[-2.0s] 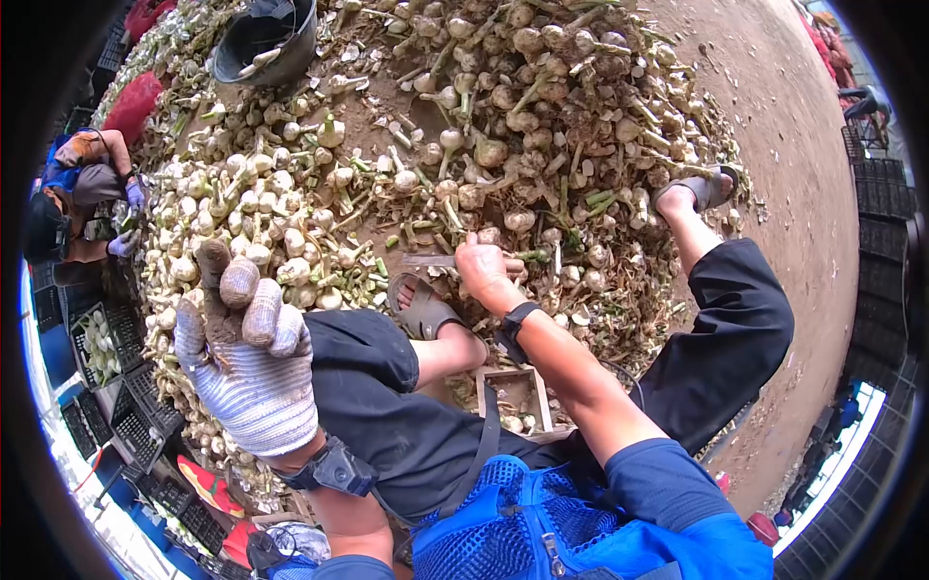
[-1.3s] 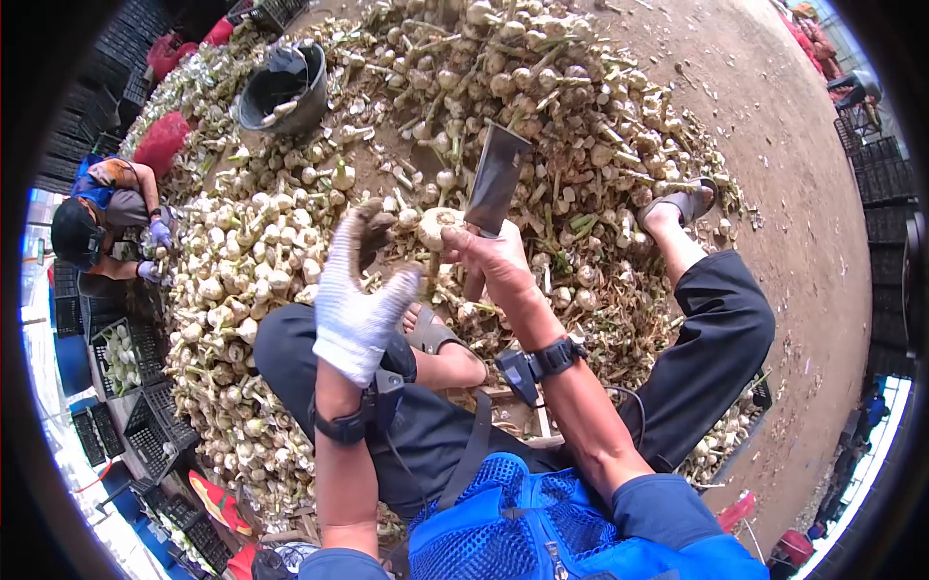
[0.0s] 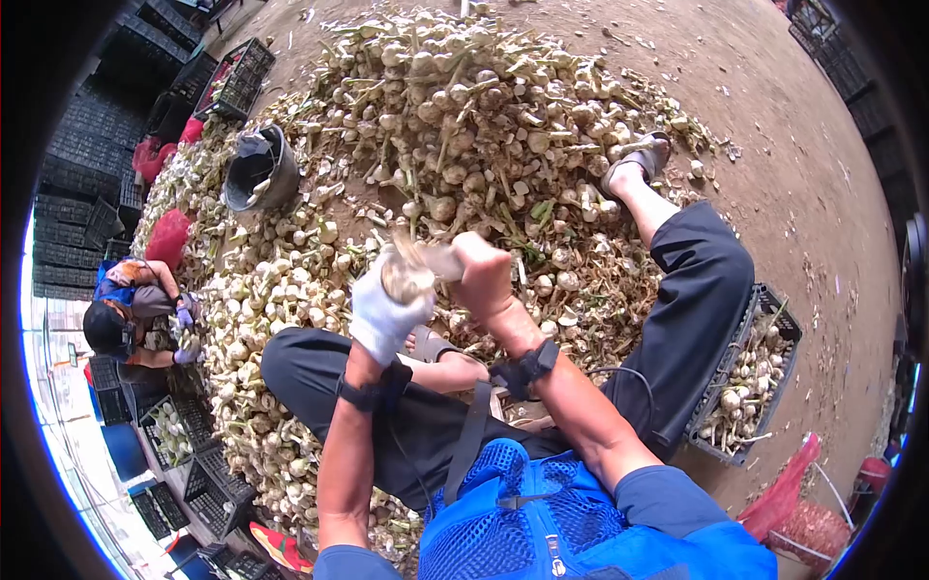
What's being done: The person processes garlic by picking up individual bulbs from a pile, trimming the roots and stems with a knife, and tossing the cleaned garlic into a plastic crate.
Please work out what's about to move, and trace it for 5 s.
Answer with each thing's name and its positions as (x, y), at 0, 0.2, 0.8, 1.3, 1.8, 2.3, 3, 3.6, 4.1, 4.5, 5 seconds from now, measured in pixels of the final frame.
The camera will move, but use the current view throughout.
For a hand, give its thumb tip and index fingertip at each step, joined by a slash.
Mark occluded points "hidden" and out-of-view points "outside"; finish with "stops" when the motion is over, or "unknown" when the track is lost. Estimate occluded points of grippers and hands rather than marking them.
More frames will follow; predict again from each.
cleaver knife: (436, 261) (510, 213) (466, 210) (465, 247) (488, 277) (460, 240) (435, 222) (392, 260) (384, 292) (507, 239) (416, 295)
garlic bulb: (405, 275) (433, 274) (370, 268) (389, 275) (333, 278) hidden hidden hidden hidden hidden hidden
garlic bulb: hidden hidden hidden hidden hidden (474, 254) (407, 248) (366, 255) (377, 264) (405, 276) (399, 264)
left hand: (435, 286)/(417, 263) (465, 292)/(431, 247) (396, 275)/(379, 235) (399, 274)/(393, 262) (320, 264)/(313, 247) (278, 286)/(248, 270) (356, 281)/(333, 256) (385, 267)/(363, 237) (412, 291)/(399, 269) (438, 292)/(398, 249) (430, 291)/(407, 249)
right hand: (438, 260)/(455, 252) (506, 237)/(511, 245) (443, 255)/(451, 259) (450, 247)/(461, 249) (483, 283)/(493, 285) (475, 256)/(486, 252) (413, 253)/(420, 248) (411, 272)/(428, 260) (400, 286)/(416, 272) (501, 245)/(511, 248) (434, 284)/(448, 265)

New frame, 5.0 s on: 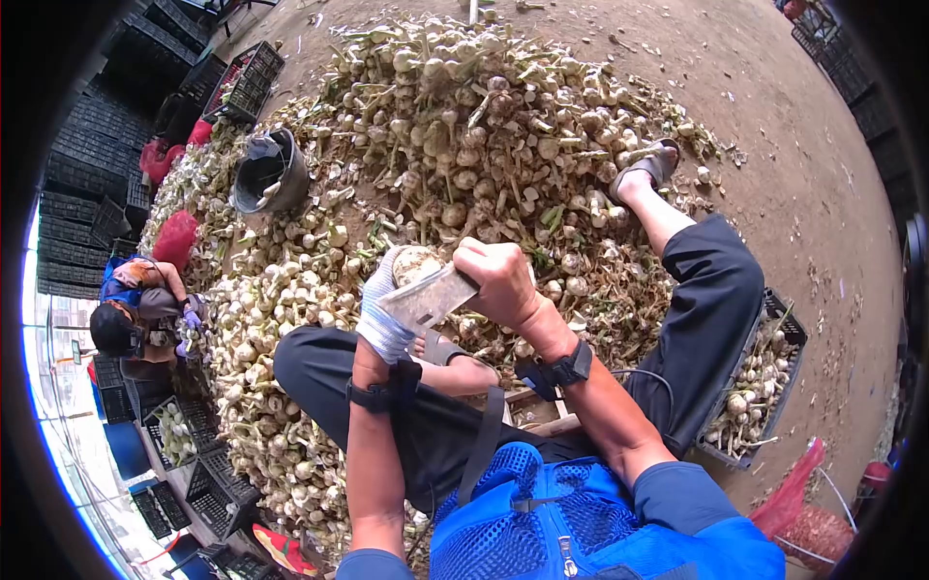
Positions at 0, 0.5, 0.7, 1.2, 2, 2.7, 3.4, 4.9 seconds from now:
cleaver knife: (431, 297) (462, 252) (490, 225) (496, 204) (469, 269) (458, 297) (420, 241) (490, 233)
garlic bulb: (415, 267) (446, 302) (433, 274) (376, 270) (196, 315) hidden hidden hidden
garlic bulb: hidden hidden hidden hidden hidden hidden (422, 259) (445, 279)
left hand: (446, 294)/(423, 252) (465, 319)/(465, 302) (445, 293)/(441, 256) (401, 278)/(364, 240) (189, 349)/(217, 274) (258, 301)/(281, 266) (429, 294)/(409, 242) (474, 294)/(447, 260)
right hand: (450, 287)/(464, 268) (476, 258)/(488, 254) (476, 255)/(477, 263) (463, 244)/(467, 258) (498, 282)/(509, 287) (485, 304)/(489, 301) (419, 281)/(439, 262) (496, 256)/(507, 257)

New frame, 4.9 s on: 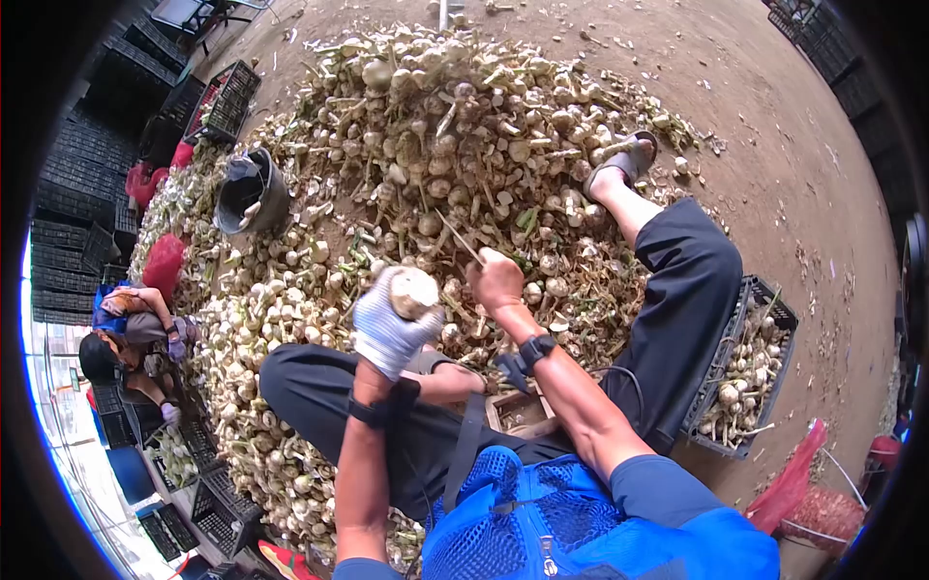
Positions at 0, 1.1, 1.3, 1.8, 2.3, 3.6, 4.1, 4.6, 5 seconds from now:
cleaver knife: (462, 241) (440, 233) (407, 266) (451, 301) (422, 336) (371, 312) (378, 308) (397, 279) (413, 255)
garlic bulb: (412, 291) (358, 287) (366, 293) (169, 360) hidden hidden hidden hidden hidden
garlic bulb: hidden hidden hidden hidden hidden (364, 277) (365, 287) (402, 310) (348, 282)
left hand: (442, 305)/(413, 273) (368, 276)/(366, 270) (369, 278)/(376, 271) (169, 371)/(177, 319) (222, 349)/(235, 311) (394, 304)/(363, 265) (400, 309)/(390, 295) (434, 329)/(416, 301) (344, 308)/(368, 265)
right hand: (469, 264)/(480, 263) (408, 269)/(419, 285) (410, 284)/(416, 284) (459, 312)/(466, 309) (447, 339)/(451, 334) (398, 306)/(411, 290) (392, 298)/(407, 290) (481, 269)/(483, 270) (399, 291)/(393, 302)

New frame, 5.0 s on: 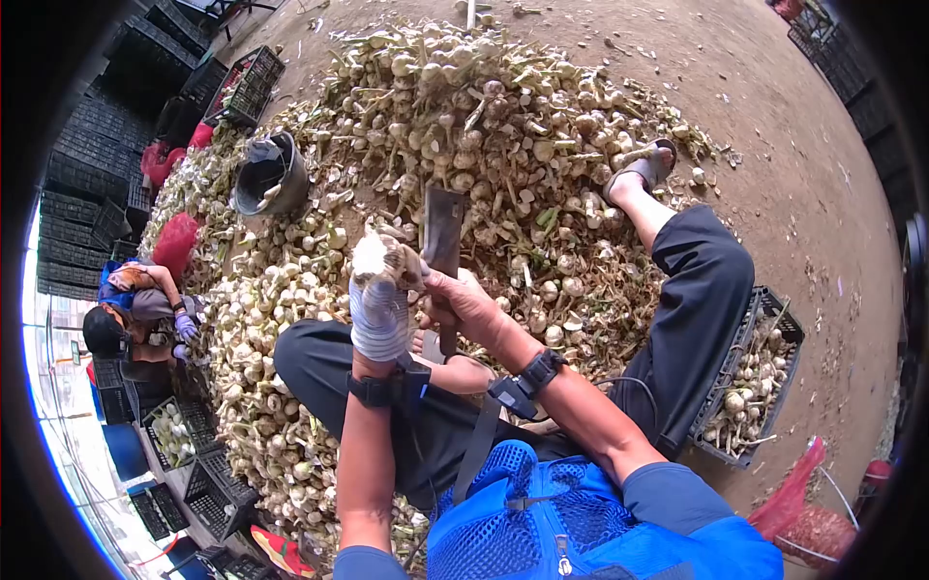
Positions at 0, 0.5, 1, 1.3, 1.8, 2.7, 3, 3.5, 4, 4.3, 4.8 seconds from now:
cleaver knife: (443, 239) (413, 243) (440, 254) (449, 258) (460, 262) (694, 150) (839, 287) (794, 347) (819, 288) (807, 220) (425, 235)
garlic bulb: (377, 260) (331, 274) (199, 336) hidden hidden hidden hidden hidden hidden hidden hidden
garlic bulb: hidden hidden (469, 282) (469, 282) (464, 280) (623, 166) (798, 267) hidden hidden hidden hidden
garlic bulb: hidden hidden hidden hidden hidden (475, 312) (475, 312) (475, 312) (475, 312) (420, 253) (371, 201)
left hand: (377, 282)/(400, 244) (322, 295)/(339, 251) (201, 340)/(215, 291) (232, 311)/(254, 270) (236, 312)/(251, 276) (407, 250)/(409, 235) (404, 258)/(409, 233) (397, 292)/(405, 278) (464, 325)/(462, 302) (425, 265)/(413, 249) (352, 237)/(357, 187)
right hand: (427, 274)/(419, 285) (408, 276)/(414, 278) (494, 279)/(502, 279) (467, 286)/(483, 283) (462, 287)/(472, 282) (661, 173)/(630, 166) (812, 280)/(805, 273) (773, 344)/(765, 351) (795, 284)/(787, 290) (776, 229)/(766, 233) (471, 257)/(496, 226)

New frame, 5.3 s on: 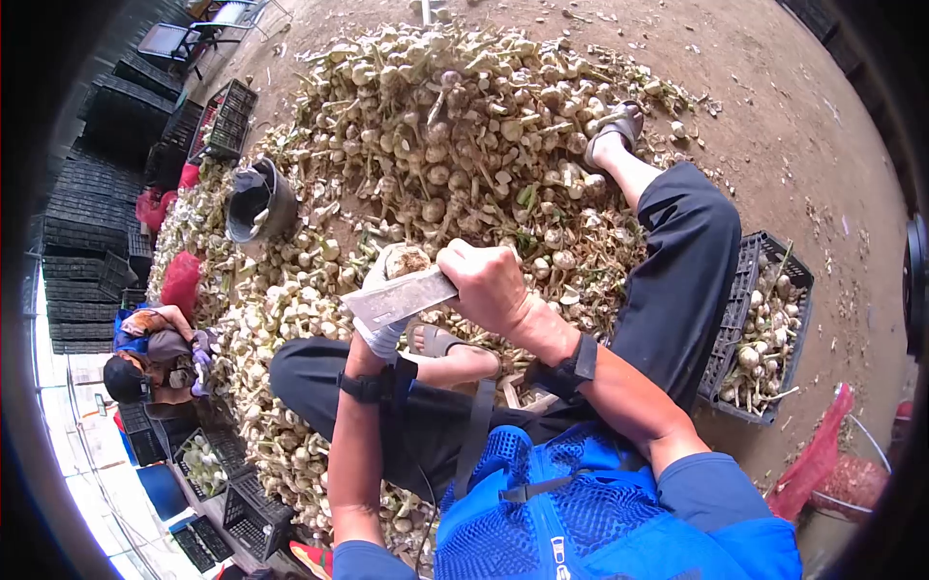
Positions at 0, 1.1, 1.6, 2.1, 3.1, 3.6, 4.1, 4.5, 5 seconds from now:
cleaver knife: (402, 299) (452, 251) (474, 252) (471, 284) (422, 247) (393, 288) (448, 231) (422, 282) (437, 274)
garlic bulb: (405, 262) (386, 241) hidden hidden hidden hidden hidden hidden hidden
garlic bulb: hidden hidden hidden hidden (388, 244) (397, 260) (416, 274) (420, 256) (420, 261)
left hand: (422, 291)/(410, 262) (388, 260)/(398, 228) (197, 342)/(203, 297) (241, 303)/(243, 280) (403, 259)/(382, 226) (411, 277)/(391, 247) (441, 277)/(421, 251) (433, 268)/(425, 238) (439, 267)/(431, 246)
right hand: (446, 285)/(450, 271) (453, 273)/(464, 274) (492, 275)/(503, 270) (494, 296)/(499, 295) (426, 258)/(440, 245) (424, 273)/(432, 259) (460, 232)/(474, 228) (443, 266)/(452, 249) (452, 255)/(466, 245)

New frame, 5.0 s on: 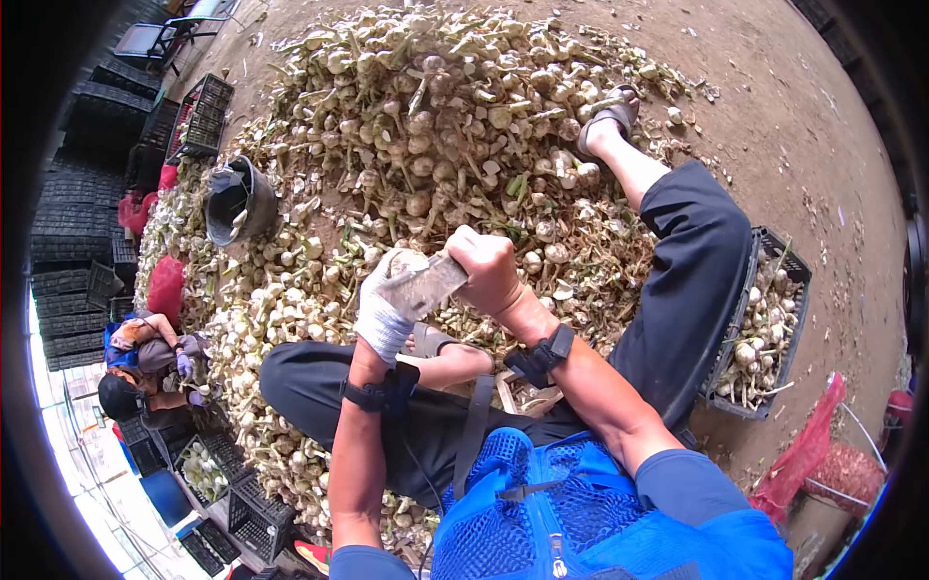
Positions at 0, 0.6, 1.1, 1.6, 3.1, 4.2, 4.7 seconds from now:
cleaver knife: (425, 287) (450, 226) (474, 194) (476, 246) (476, 257) (385, 271) (382, 299)
garlic bulb: (406, 267) (407, 266) (395, 275) (365, 278) hidden hidden hidden
garlic bulb: hidden hidden hidden hidden (472, 298) (362, 260) (380, 266)
left hand: (427, 281)/(417, 258) (438, 283)/(407, 232) (413, 270)/(403, 254) (345, 274)/(348, 259) (288, 276)/(308, 253) (386, 277)/(351, 239) (412, 287)/(382, 250)
right hand: (440, 266)/(456, 255) (432, 264)/(431, 280) (434, 242)/(439, 257) (481, 266)/(489, 261) (481, 282)/(493, 279) (412, 282)/(422, 259) (424, 284)/(430, 275)

